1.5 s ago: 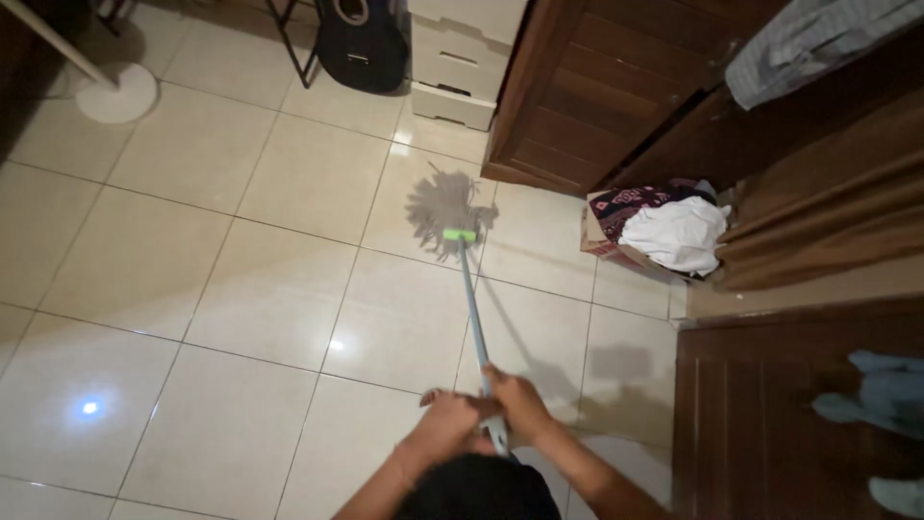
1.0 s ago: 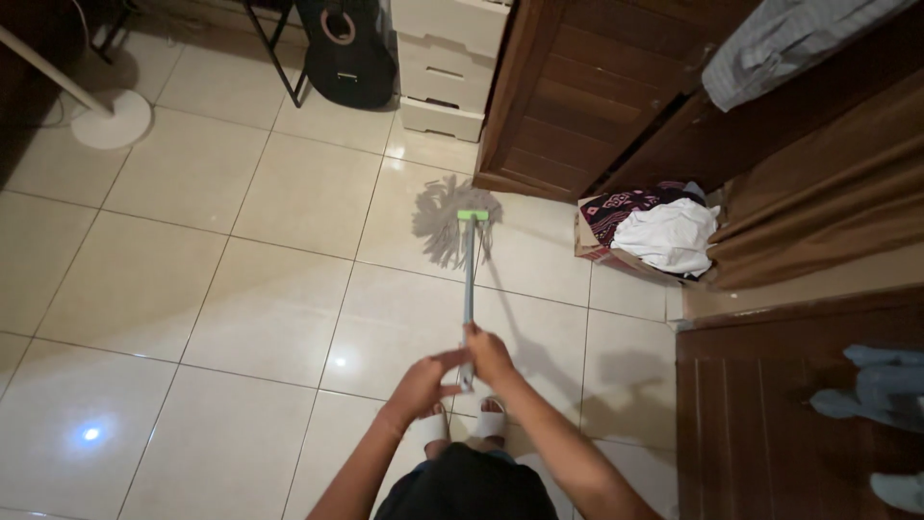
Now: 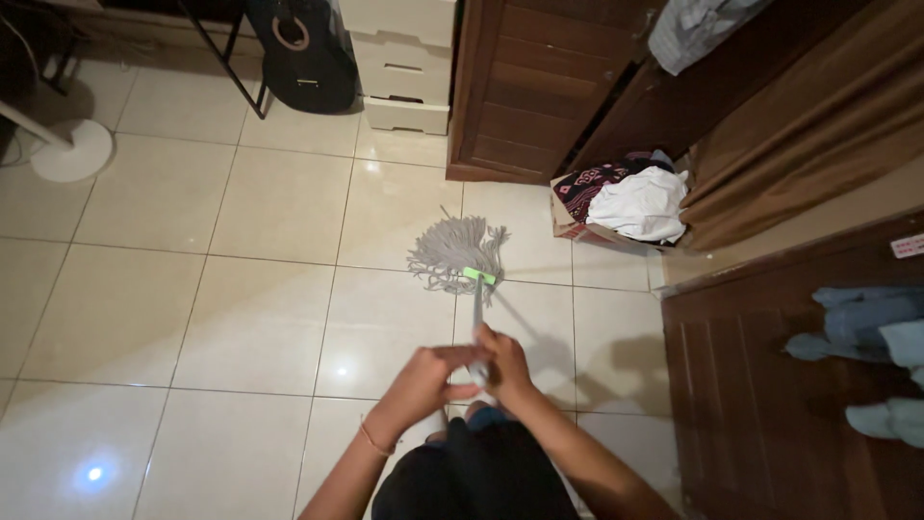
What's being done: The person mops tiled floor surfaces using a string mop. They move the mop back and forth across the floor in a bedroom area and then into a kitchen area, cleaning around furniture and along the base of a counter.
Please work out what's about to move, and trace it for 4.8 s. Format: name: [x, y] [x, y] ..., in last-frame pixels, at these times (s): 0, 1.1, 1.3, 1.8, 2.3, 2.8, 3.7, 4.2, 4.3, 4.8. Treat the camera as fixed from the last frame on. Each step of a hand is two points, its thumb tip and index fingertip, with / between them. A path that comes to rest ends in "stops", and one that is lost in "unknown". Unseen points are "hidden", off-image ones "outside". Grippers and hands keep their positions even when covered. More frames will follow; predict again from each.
grey string mop with green clamp: [479, 285] [494, 290] [492, 283] [513, 228] [530, 237] [528, 239] [532, 245] [553, 197] [554, 205] [558, 235]
left hand: [484, 397]/[494, 358] [466, 443]/[467, 424] [454, 447]/[458, 429] [477, 339]/[478, 320] [514, 369]/[513, 346] [492, 384]/[497, 352] [529, 453]/[531, 407] [555, 316]/[550, 294] [554, 334]/[552, 306] [537, 411]/[545, 360]
right hand: [476, 360]/[476, 344] [450, 424]/[441, 413] [448, 426]/[436, 406] [469, 317]/[456, 311] [491, 325]/[491, 340] [485, 343]/[480, 343] [520, 388]/[515, 398] [529, 283]/[531, 267] [533, 303]/[530, 298] [528, 360]/[519, 359]

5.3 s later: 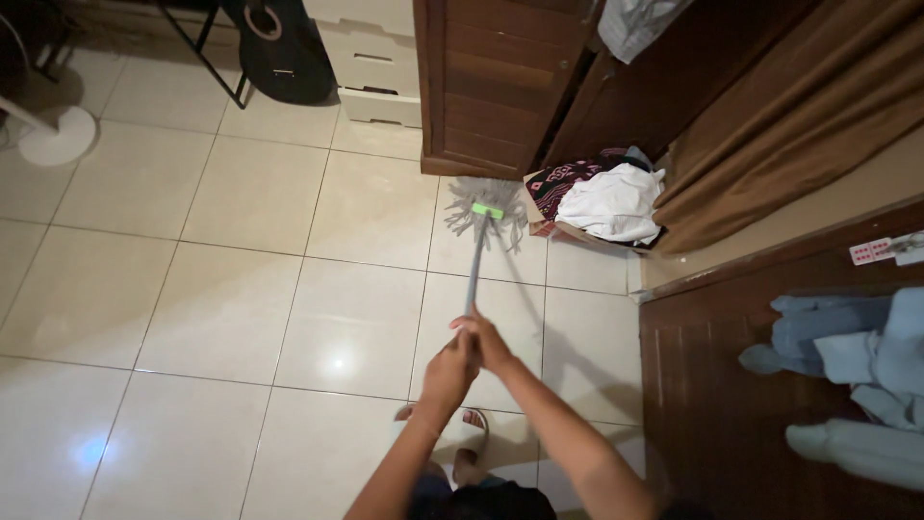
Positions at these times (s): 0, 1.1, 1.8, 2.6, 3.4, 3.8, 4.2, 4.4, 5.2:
grey string mop with green clamp: [484, 222] [403, 248] [559, 335] [372, 289] [394, 291] [481, 314] [626, 384] [634, 395] [346, 347]
left hand: [472, 369]/[467, 337] [415, 397]/[408, 367] [485, 449]/[480, 440] [339, 426]/[332, 409] [425, 375]/[434, 348] [525, 404]/[533, 373] [635, 462]/[647, 443] [636, 468]/[652, 457] [408, 416]/[416, 397]
right hand: [457, 334]/[451, 324] [406, 357]/[402, 324] [500, 395]/[497, 408] [325, 388]/[331, 401] [450, 417]/[438, 429] [568, 450]/[555, 468] [678, 509]/outside outside [443, 474]/[436, 494]

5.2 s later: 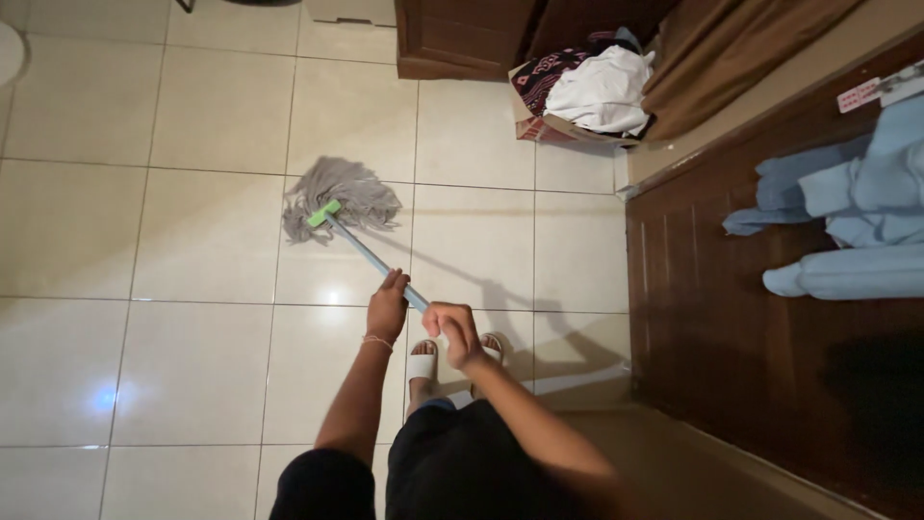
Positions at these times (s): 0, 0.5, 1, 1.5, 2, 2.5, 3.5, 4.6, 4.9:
grey string mop with green clamp: [333, 222] [500, 245] [491, 268] [351, 264] [313, 194] [286, 304] [301, 256] [313, 77] [306, 44]
left hand: [402, 297]/[409, 279] [553, 312]/[563, 296] [566, 326]/[571, 311] [431, 305]/[434, 288] [408, 239]/[403, 223] [370, 226]/[361, 228] [395, 235]/[384, 224] [417, 236]/[392, 209] [407, 264]/[396, 250]
right hand: [439, 313]/[435, 335] [598, 328]/[585, 354] [654, 339]/[614, 359] [444, 337]/[435, 349] [394, 248]/[403, 265] [329, 149]/[354, 185] [360, 230]/[400, 237] [417, 175]/[423, 195] [355, 114]/[364, 127]

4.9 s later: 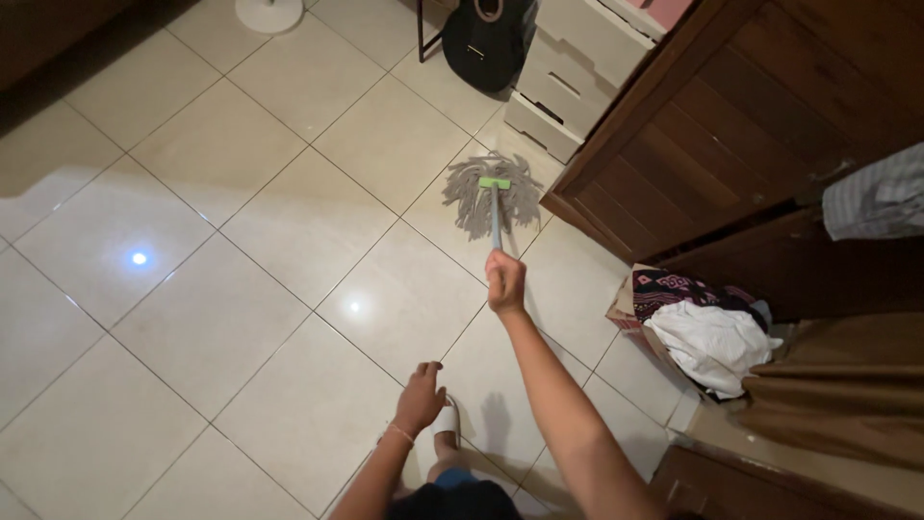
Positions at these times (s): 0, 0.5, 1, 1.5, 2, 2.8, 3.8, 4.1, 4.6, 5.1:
grey string mop with green clamp: [495, 195] [491, 261] [525, 175] [509, 259] [512, 209] [440, 338] [389, 371] [534, 406] [601, 511] [449, 421]
left hand: [442, 388]/[441, 368] [451, 403]/[454, 396] [422, 420]/[424, 413] [464, 391]/[466, 386] [478, 357]/[472, 319] [466, 459]/[482, 425] [454, 466]/[449, 447] outside/[561, 502] outside [461, 519]/[471, 496]
right hand: [493, 267]/[493, 280] [501, 442]/[489, 450] [528, 255]/[519, 261] [555, 440]/[537, 454] [527, 303]/[517, 313] outside outside outside outside outside

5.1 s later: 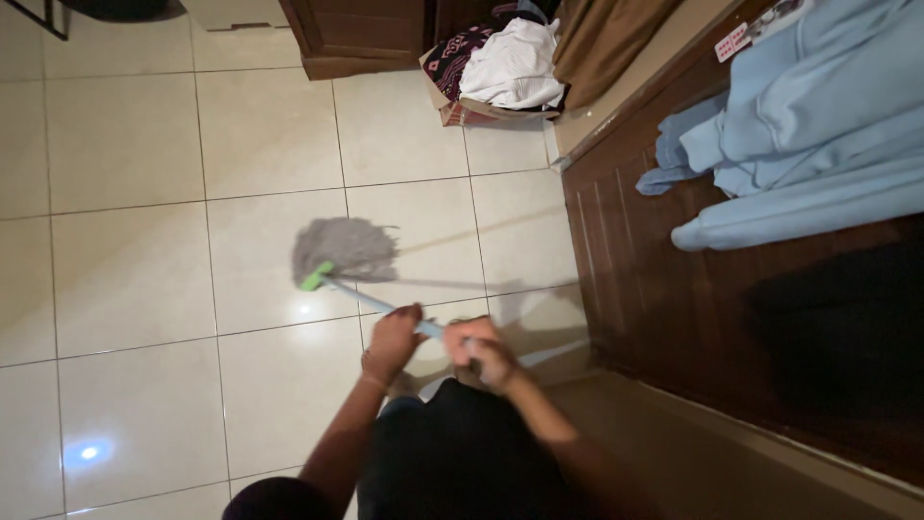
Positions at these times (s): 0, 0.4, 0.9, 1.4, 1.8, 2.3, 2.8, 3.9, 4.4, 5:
grey string mop with green clamp: [329, 282] [361, 272] [539, 271] [374, 309] [212, 333] [137, 359] [121, 461] outside outside outside
left hand: [427, 339]/[421, 320] [466, 324]/[460, 307] [557, 323]/[559, 315] [483, 322]/[474, 305] [350, 330]/[338, 312] [230, 334]/[220, 321] [200, 334]/[193, 339] [238, 517]/outside outside outside
right hand: [464, 341]/[463, 358] [505, 341]/[507, 355] [527, 351]/[526, 334] [475, 345]/[491, 353] [294, 401]/[325, 392] [155, 421]/[185, 405] [58, 382]/[110, 358] outside outside outside

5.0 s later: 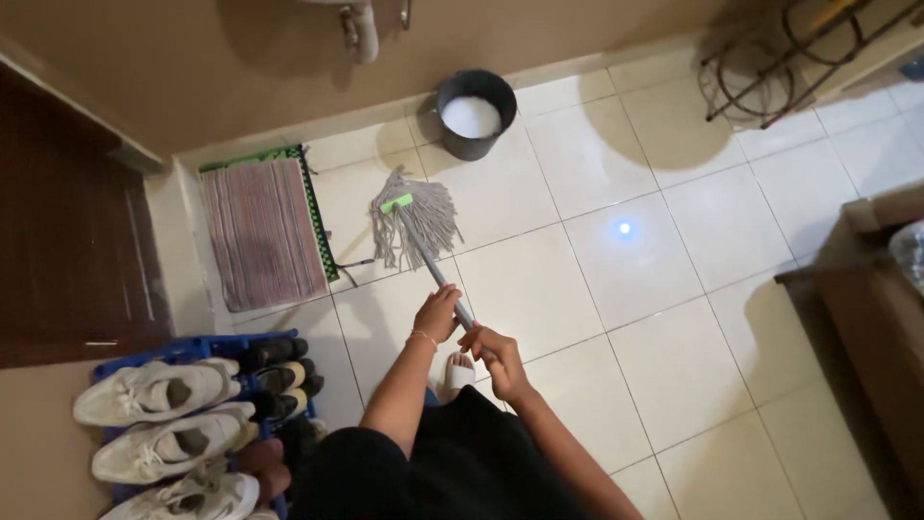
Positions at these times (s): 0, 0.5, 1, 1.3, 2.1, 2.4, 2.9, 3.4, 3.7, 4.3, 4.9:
grey string mop with green clamp: [401, 214] [361, 137] [355, 123] [370, 139] [352, 125] [340, 143] [379, 276] [402, 239] [448, 187] [571, 126] outside
left hand: [461, 317]/[461, 294] [409, 258]/[413, 237] [385, 246]/[403, 234] [404, 255]/[425, 256] [308, 231]/[328, 234] [289, 237]/[317, 246] [302, 336]/[317, 357] [308, 337]/[315, 345] [359, 268]/[390, 271] [459, 203]/[489, 208] [726, 162]/[769, 175]
right hand: [483, 357]/[474, 362] [402, 261]/[393, 269] [375, 245]/[368, 254] [396, 262]/[388, 275] [221, 162]/[209, 185] [199, 181]/[178, 194] [193, 277]/[177, 274] [168, 335]/[180, 325] [280, 229]/[279, 233] [463, 150]/[455, 152] [861, 85]/[818, 94]

